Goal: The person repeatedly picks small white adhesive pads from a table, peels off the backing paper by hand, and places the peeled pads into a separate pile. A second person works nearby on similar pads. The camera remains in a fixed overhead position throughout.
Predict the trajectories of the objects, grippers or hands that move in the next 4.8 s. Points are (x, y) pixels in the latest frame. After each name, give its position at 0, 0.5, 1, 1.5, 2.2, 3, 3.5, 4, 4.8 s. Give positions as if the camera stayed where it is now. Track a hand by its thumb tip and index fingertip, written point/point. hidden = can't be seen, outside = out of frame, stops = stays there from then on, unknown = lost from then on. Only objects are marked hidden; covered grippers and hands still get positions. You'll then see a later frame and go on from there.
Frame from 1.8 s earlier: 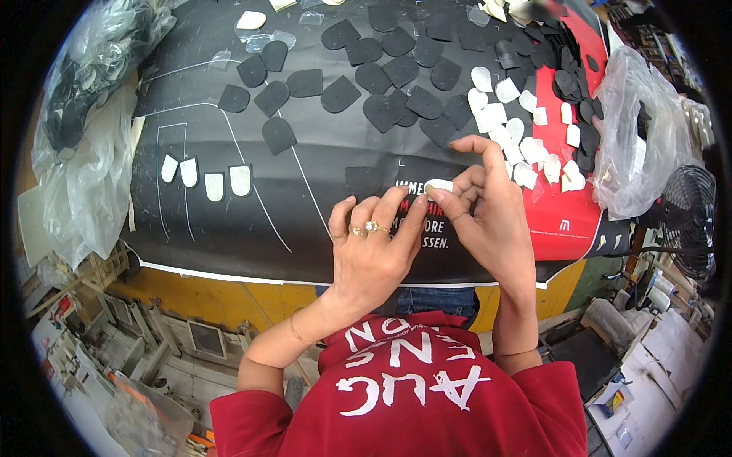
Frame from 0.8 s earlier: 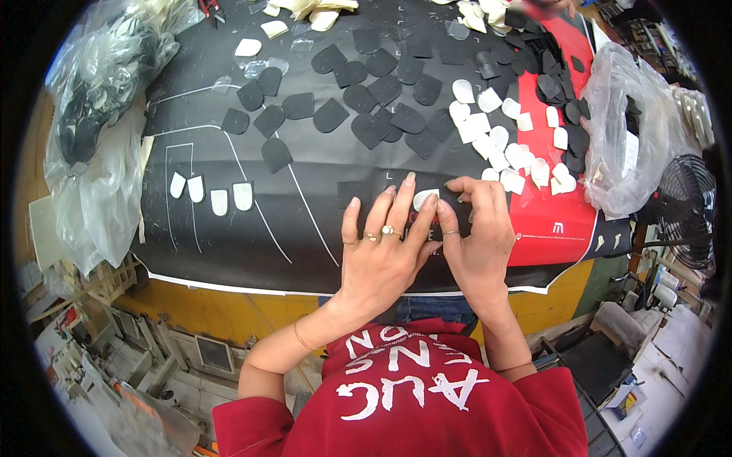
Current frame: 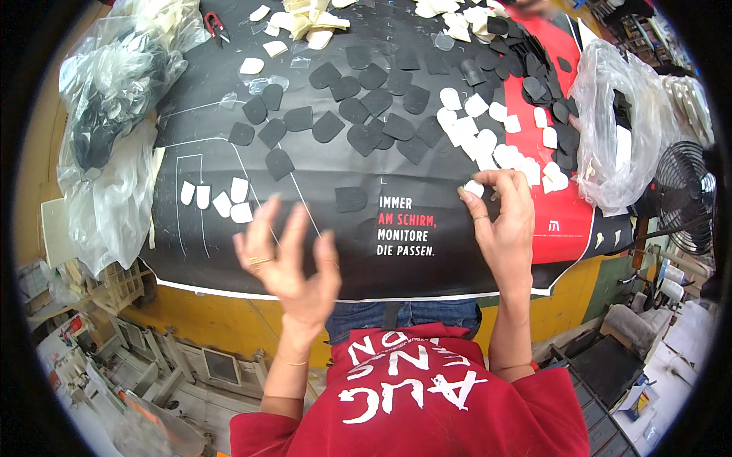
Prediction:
white adhesive pad: hidden (499, 176) (427, 213) (409, 250) (452, 214) (416, 220) (408, 215) stops
black rounded pad: (351, 199) (351, 199) (351, 199) (351, 199) (377, 209) (404, 220) (405, 219) stops
left hand: (320, 237)/(301, 209) (406, 256)/(411, 234) (429, 254)/(424, 224) (391, 252)/(396, 234) (401, 232)/(400, 208) (379, 248)/(391, 227) unknown
right hand: (468, 192)/(483, 180) (497, 189)/(506, 179) (428, 256)/(422, 224) (420, 252)/(419, 239) (464, 215)/(467, 205) (426, 219)/(427, 210) (420, 213)/(423, 204) (418, 212)/(421, 203) (427, 206)/(438, 181)

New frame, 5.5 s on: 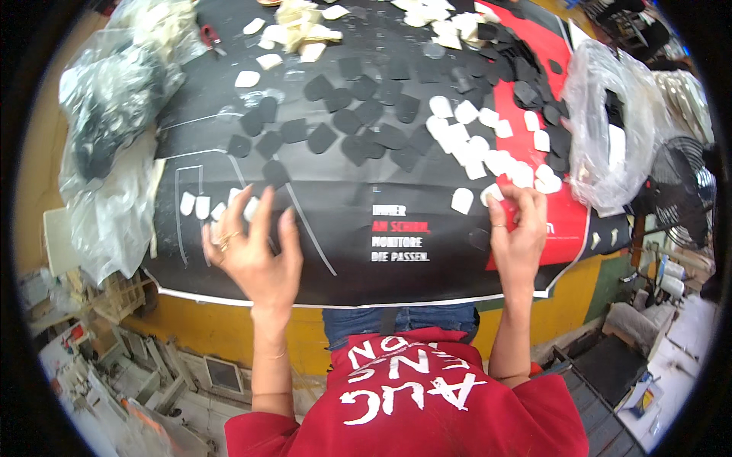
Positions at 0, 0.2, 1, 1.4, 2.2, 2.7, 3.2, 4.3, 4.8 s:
white adhesive pad: (492, 194) (488, 198) (431, 218) (406, 215) (396, 215) (397, 214) (401, 213) (347, 211) (300, 226)
black rounded pad: (276, 174) (273, 171) (388, 204) (403, 212) (403, 213) (400, 212) (401, 214) (346, 212) (300, 227)
left hand: (283, 215)/(267, 193) (299, 194)/(283, 172) (374, 234)/(375, 211) (392, 252)/(392, 226) (395, 252)/(393, 227) (397, 252)/(392, 225) (397, 251)/(394, 222) (346, 249)/(334, 224) (269, 168)/(252, 151)
right hand: (497, 200)/(508, 193) (494, 202)/(502, 202) (441, 226)/(442, 214) (414, 217)/(415, 208) (407, 212)/(409, 207) (404, 212)/(409, 206) (410, 212)/(418, 208) (450, 279)/(453, 271) (623, 425)/(612, 435)

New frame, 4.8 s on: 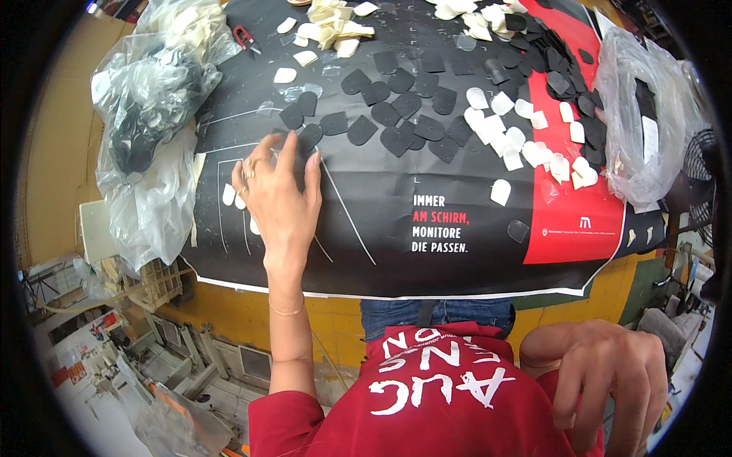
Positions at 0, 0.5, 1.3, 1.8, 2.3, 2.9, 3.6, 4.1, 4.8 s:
white adhesive pad: (341, 216) (298, 230) stops
white adhesive pad: hidden hidden hidden (467, 229) (454, 186) (454, 186) (466, 187) (442, 260) (430, 233)
white adhesive pad: hidden hidden hidden (445, 222) (443, 210) (430, 174) (430, 155) stops
black rounded pad: (341, 217) (298, 231) (298, 231) (298, 231) hidden hidden hidden hidden hidden
black rounded pad: (309, 138) (400, 186) (439, 208) (439, 208) hidden hidden (436, 214) stops
left hand: (310, 160)/(293, 144) (414, 200)/(394, 214) (436, 235)/(434, 218) (449, 220)/(467, 223) (454, 213)/(465, 200) (439, 185)/(435, 152) (427, 234)/(419, 217) (431, 268)/(431, 260) (419, 254)/(418, 241)
right hand: (641, 431)/(630, 441) (645, 424)/(636, 424) (520, 176)/(525, 163) (488, 232)/(487, 228) (473, 235)/(481, 211) (488, 204)/(492, 184) (477, 193)/(487, 186) (447, 269)/(453, 251) (448, 231)/(447, 221)

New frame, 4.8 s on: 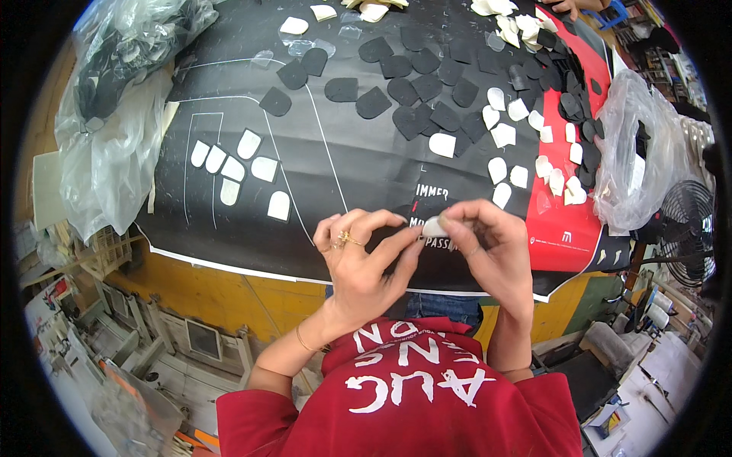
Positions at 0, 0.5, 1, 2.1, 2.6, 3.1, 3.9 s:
white adhesive pad: (435, 227) (429, 210) (429, 208) (429, 206) (293, 170) stops
white adhesive pad: (498, 169) (498, 169) (498, 169) (498, 169) (498, 169) (498, 169) (461, 233)
black rounded pad: (430, 208) (429, 208) (429, 210) (428, 208) (293, 172) stops
black rounded pad: (274, 102) (274, 102) (274, 102) (274, 102) (274, 102) (352, 172) (442, 198)
left hand: (408, 246)/(412, 232) (403, 242)/(410, 222) (404, 241)/(413, 218) (404, 239)/(414, 213) (291, 189)/(278, 174) (358, 194)/(351, 173) (439, 243)/(440, 228)
right hand: (445, 226)/(443, 216) (441, 206)/(442, 200) (441, 203)/(443, 198) (444, 198)/(462, 177) (478, 204)/(486, 197) (498, 208)/(509, 199) (457, 252)/(458, 243)

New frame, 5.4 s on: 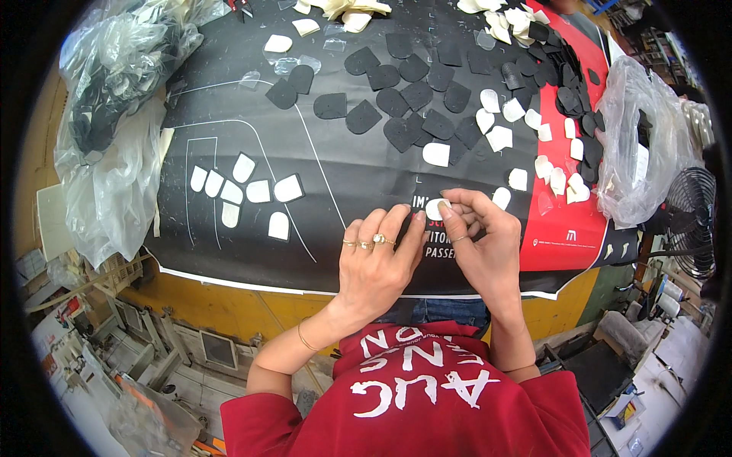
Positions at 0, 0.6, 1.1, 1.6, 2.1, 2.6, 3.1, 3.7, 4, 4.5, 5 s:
white adhesive pad: (501, 199) (501, 199) (501, 199) (503, 198) (498, 206) (518, 202) stops
white adhesive pad: (436, 154) (436, 154) (436, 154) (436, 154) (436, 154) (443, 184) (450, 229) (463, 219) (473, 226) (441, 225) (440, 224)
white adhesive pad: (437, 209) (439, 207) (439, 207) (323, 186) (285, 181) stops
black rounded pad: hidden (435, 209) (435, 208) (318, 186) (282, 179) (282, 179) hidden hidden hidden hidden hidden
black rounded pad: (398, 134) (398, 134) (398, 134) (398, 134) (398, 134) hidden hidden (391, 196) (441, 225) (436, 227) (435, 227)
right hand: (444, 210)/(446, 194) (442, 210)/(448, 191) (446, 198)/(471, 168) (505, 200)/(515, 192) (493, 211)/(507, 203) (492, 208)/(505, 193) (456, 229)/(453, 212) (469, 219)/(470, 203) (478, 223)/(478, 214) (446, 218)/(446, 210) (446, 217)/(447, 211)

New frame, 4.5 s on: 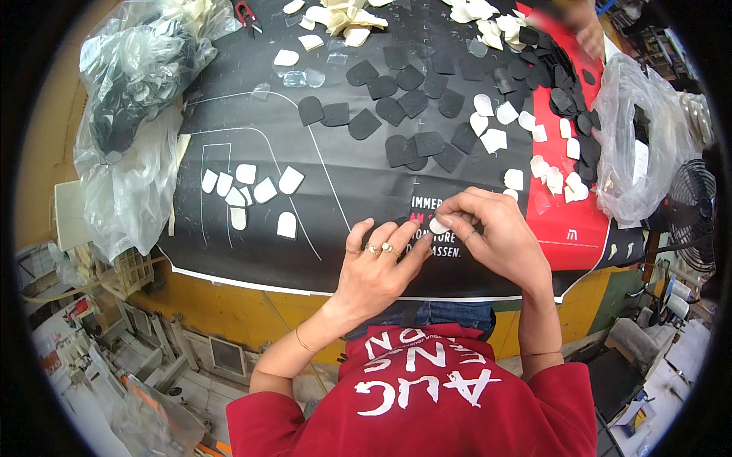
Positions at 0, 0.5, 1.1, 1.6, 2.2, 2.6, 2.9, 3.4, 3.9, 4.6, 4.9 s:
white adhesive pad: (439, 224) (439, 223) (437, 224) (441, 220) (385, 209) (309, 184) stops
white adhesive pad: (493, 139) (493, 139) (493, 139) (493, 139) (493, 139) (493, 139) (490, 147) (495, 152) (465, 219) (454, 224) (452, 219)
black rounded pad: (436, 227) (435, 227) (436, 226) (439, 222) (385, 210) (308, 185) (308, 186) (308, 186) (308, 186) hidden hidden
left hand: (417, 253)/(426, 238) (418, 254)/(426, 238) (417, 254)/(429, 233) (417, 253)/(430, 231) (371, 242)/(369, 220) (331, 222)/(317, 198) (411, 250)/(418, 226) (429, 251)/(436, 229) (460, 247)/(459, 225) (401, 165)/(404, 133) (391, 163)/(390, 151)
right hand: (445, 219)/(446, 211) (445, 217)/(446, 212) (444, 217)/(445, 212) (443, 219)/(453, 189) (473, 207)/(479, 196) (492, 157)/(509, 139) (495, 153)/(504, 145) (492, 159)/(500, 146) (470, 218)/(467, 206) (458, 224)/(457, 215) (455, 218)/(456, 209)

